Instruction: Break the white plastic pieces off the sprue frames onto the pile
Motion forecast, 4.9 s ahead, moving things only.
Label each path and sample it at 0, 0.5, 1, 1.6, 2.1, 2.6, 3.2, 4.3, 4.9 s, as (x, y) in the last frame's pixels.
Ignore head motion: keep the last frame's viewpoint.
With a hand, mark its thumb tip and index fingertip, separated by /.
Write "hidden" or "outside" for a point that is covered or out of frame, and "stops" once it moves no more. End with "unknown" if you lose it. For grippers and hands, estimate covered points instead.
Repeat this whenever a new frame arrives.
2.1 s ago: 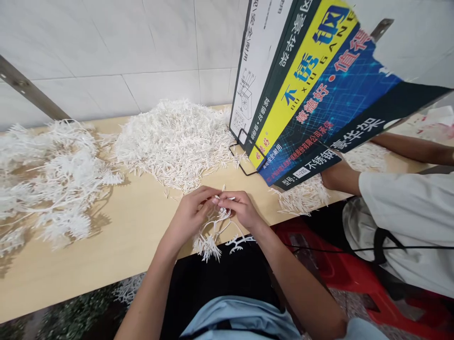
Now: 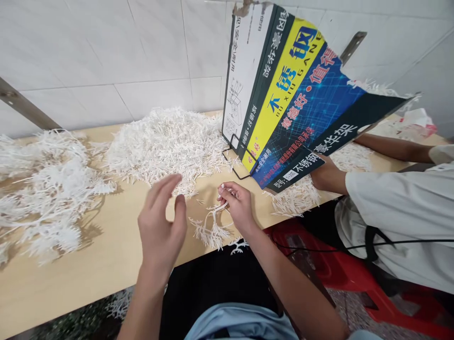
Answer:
white branched plastic sprue frame: (215, 224) (214, 223) (209, 217) (195, 257) (196, 282) (213, 281) (209, 249) (218, 257) (222, 260)
right hand: (219, 188)/(220, 189) (216, 190)/(218, 190) (216, 191)/(218, 191) (225, 187)/(222, 190) (196, 251)/(182, 242) (216, 252)/(218, 261) (223, 258)/(217, 253) (213, 261)/(211, 260) (216, 262)/(213, 268)

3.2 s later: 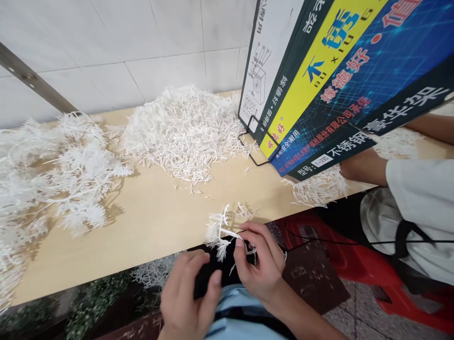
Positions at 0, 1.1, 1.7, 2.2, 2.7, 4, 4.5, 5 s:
white branched plastic sprue frame: (227, 233) (236, 242) (241, 245) (240, 240) (236, 245) (238, 212) (243, 206) (242, 205)
left hand: (209, 265)/(209, 257) (226, 253)/(229, 262) (230, 250)/(229, 268) (230, 245)/(223, 242) (231, 247)/(233, 247) (229, 217)/(227, 224) (201, 181)/(188, 157) (234, 217)/(233, 205)
right hand: (241, 243)/(237, 238) (232, 244)/(229, 244) (235, 246)/(232, 252) (235, 239)/(234, 238) (234, 244)/(234, 249) (229, 208)/(227, 212) (240, 193)/(238, 194) (235, 198)/(233, 199)

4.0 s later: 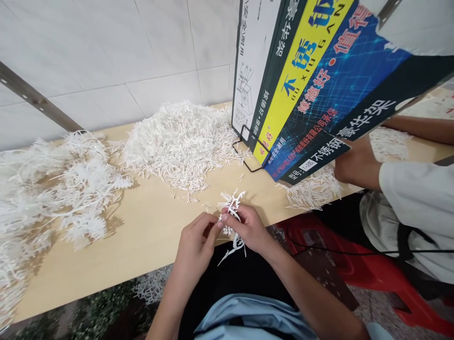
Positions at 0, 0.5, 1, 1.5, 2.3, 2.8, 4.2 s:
white branched plastic sprue frame: (232, 219) (236, 213) (236, 213) (236, 211) (237, 213) (241, 210) (218, 245)
left hand: (222, 224)/(221, 232) (194, 191)/(182, 169) (228, 224)/(227, 213) (220, 225)/(226, 217) (224, 222)/(230, 230) (236, 264)/(249, 276) (220, 221)/(223, 218)
right hand: (223, 216)/(222, 220) (233, 200)/(232, 202) (229, 206)/(228, 207) (225, 214)/(226, 216) (230, 205)/(228, 214) (243, 190)/(242, 202) (214, 234)/(230, 243)

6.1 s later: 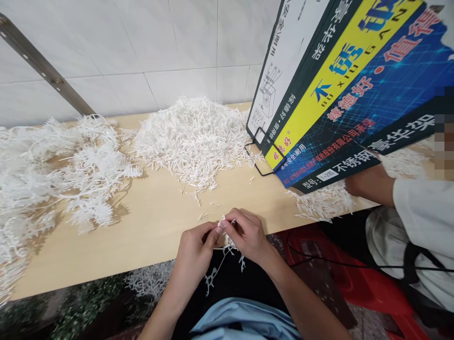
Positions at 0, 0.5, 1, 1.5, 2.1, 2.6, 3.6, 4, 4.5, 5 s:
white branched plastic sprue frame: (226, 246) (237, 236) (233, 237) (244, 242) (244, 250) (234, 262) (234, 262) (253, 254) (256, 248) (245, 255)
left hand: (222, 226)/(223, 241) (216, 236)/(213, 256) (212, 190)/(209, 176) (243, 229)/(239, 218) (235, 241)/(236, 244) (228, 250)/(231, 248) (228, 254)/(233, 254) (228, 275)/(246, 275) (259, 282)/(279, 294) (235, 262)/(239, 245)
right hand: (223, 221)/(224, 227) (240, 197)/(240, 210) (237, 202)/(236, 212) (251, 197)/(245, 202) (253, 204)/(248, 202) (240, 246)/(241, 243) (244, 257)/(240, 249) (266, 232)/(263, 221) (253, 245)/(244, 237) (242, 257)/(234, 245)

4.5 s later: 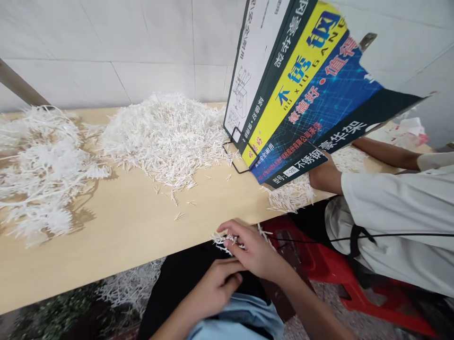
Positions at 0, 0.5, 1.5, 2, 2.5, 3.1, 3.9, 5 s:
white branched plastic sprue frame: (231, 243) (219, 250) (228, 237) (229, 240) (228, 239) (219, 240) (215, 235) (215, 234)
left hand: (233, 274)/(250, 283) (209, 259)/(213, 242) (206, 213)/(212, 211) (206, 214)/(209, 220) (205, 209)/(211, 200) (202, 207)/(207, 213) (196, 209)/(201, 212) (190, 198)/(194, 177)
right hand: (228, 240)/(219, 234) (217, 253)/(209, 243) (217, 211)/(213, 216) (221, 216)/(212, 214) (215, 209)/(212, 208) (216, 204)/(215, 209) (216, 196)/(217, 201) (208, 202)/(210, 199)

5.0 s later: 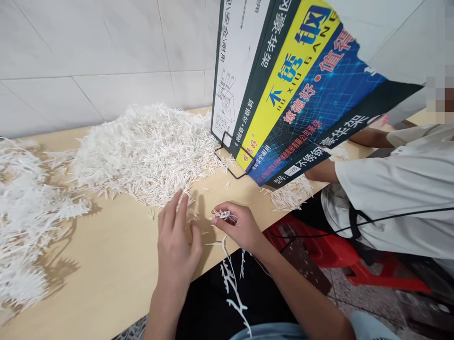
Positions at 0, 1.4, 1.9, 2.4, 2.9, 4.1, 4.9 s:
white branched plastic sprue frame: (227, 253) (236, 264) (256, 275) (231, 294) (216, 276) hidden hidden
small white plastic sprig: hidden hidden (203, 297) (191, 234) (189, 217) (190, 219) (203, 226)
left hand: (194, 219)/(194, 195) (199, 249)/(215, 245) (187, 301)/(199, 306) (193, 238)/(194, 238) (188, 221)/(188, 222) (189, 224)/(190, 229) (201, 224)/(204, 231)
right hand: (213, 218)/(213, 214) (211, 238)/(221, 244) (257, 268)/(276, 265) (207, 333)/(222, 337) (189, 324)/(186, 314) unknown

